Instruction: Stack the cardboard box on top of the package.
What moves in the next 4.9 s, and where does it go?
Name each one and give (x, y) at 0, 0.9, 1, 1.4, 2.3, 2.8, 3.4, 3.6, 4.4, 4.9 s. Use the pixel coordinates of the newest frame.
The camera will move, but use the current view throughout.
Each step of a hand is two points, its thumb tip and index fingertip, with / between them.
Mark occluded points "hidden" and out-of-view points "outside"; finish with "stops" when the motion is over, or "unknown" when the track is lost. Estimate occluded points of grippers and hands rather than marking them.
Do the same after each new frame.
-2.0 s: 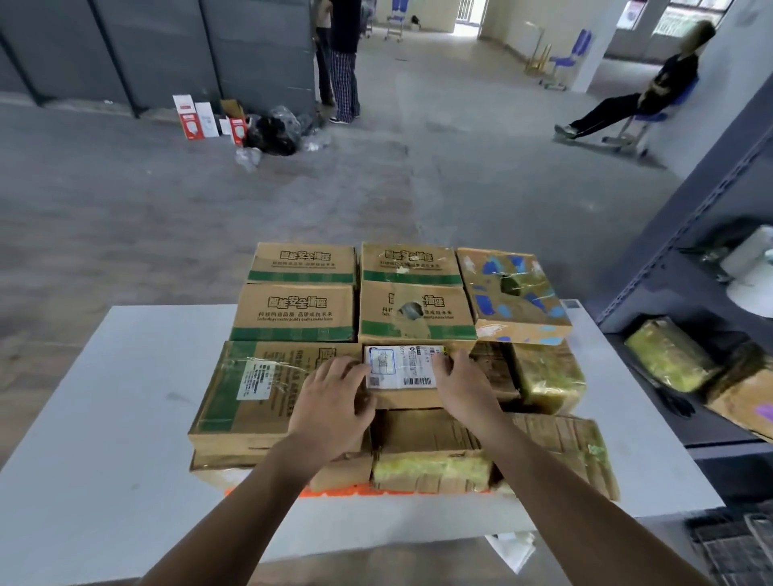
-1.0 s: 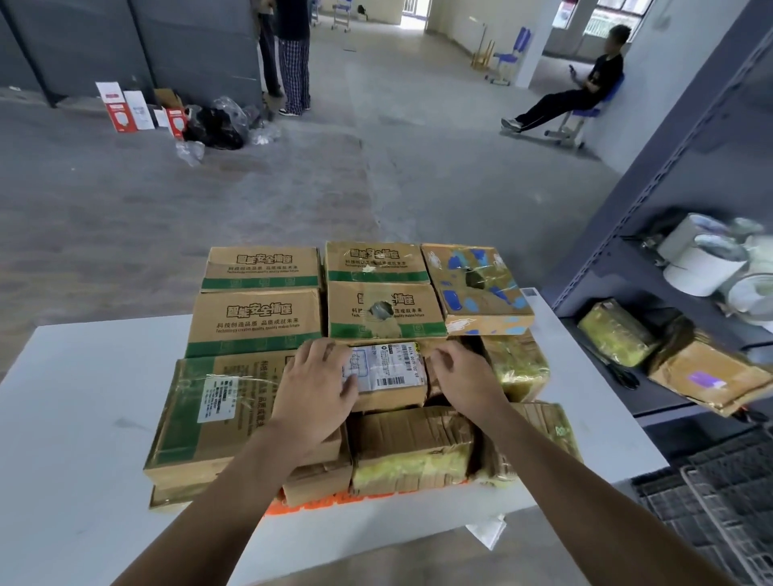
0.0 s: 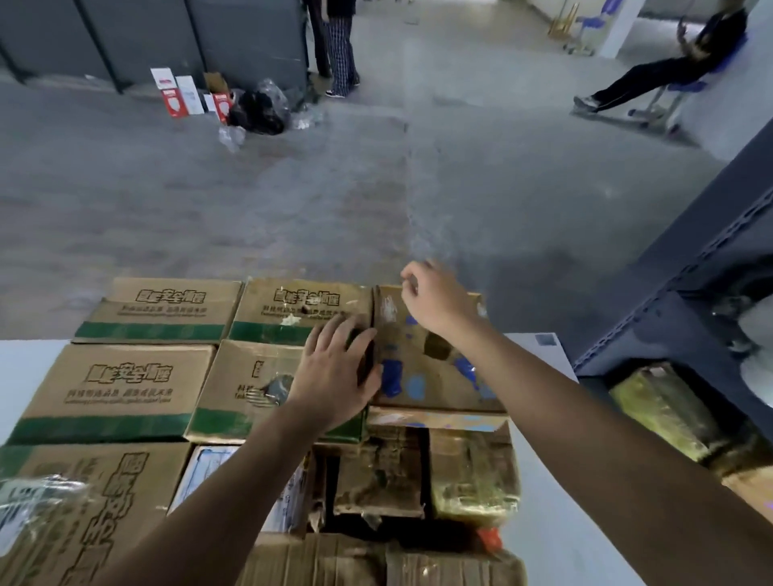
crumpled cardboard package with yellow tape: (457, 570) (457, 570) (457, 570) (457, 570) (457, 570) (457, 570) (457, 570) (457, 570) (453, 580) outside
left hand: (382, 365)/(371, 331) (376, 361)/(370, 335) (376, 360)/(369, 334) (376, 361)/(368, 335) (383, 366)/(369, 338) (377, 370)/(367, 337) (399, 504)/(406, 470) outside/(414, 545) outside/(422, 534) outside/(414, 543)
right hand: (406, 280)/(405, 278) (363, 287)/(396, 308) (365, 289)/(406, 307) (417, 300)/(418, 288) (476, 342)/(478, 370) (475, 361)/(482, 362) (486, 426)/(506, 419) (477, 497)/(503, 470) (492, 554)/(509, 515) (500, 552)/(523, 511)

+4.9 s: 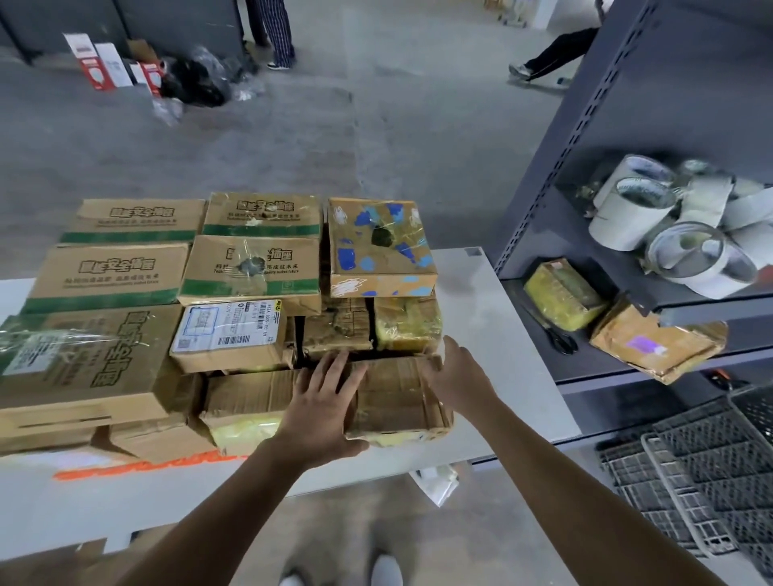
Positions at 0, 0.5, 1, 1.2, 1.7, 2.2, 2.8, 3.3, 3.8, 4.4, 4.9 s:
crumpled cardboard package with yellow tape: (399, 398) (401, 395) (406, 399) (410, 412) (415, 410) (404, 392) (404, 395) (397, 397) stops
left hand: (371, 440)/(364, 358) (381, 423)/(368, 352) (392, 400)/(374, 346) (397, 380)/(378, 349) (397, 447)/(387, 349) (374, 371)/(359, 345) (372, 425)/(375, 376) (322, 443)/(336, 394) (298, 442)/(327, 388) (310, 446)/(328, 390) (282, 375)/(291, 351)
right hand: (425, 356)/(444, 338) (426, 362)/(437, 347) (425, 377)/(430, 346) (434, 380)/(438, 360) (446, 358)/(461, 385) (418, 357)/(434, 344) (420, 361)/(435, 351) (417, 365)/(428, 347) (416, 362)/(427, 343) (403, 353)/(405, 337) (327, 336)/(319, 320)

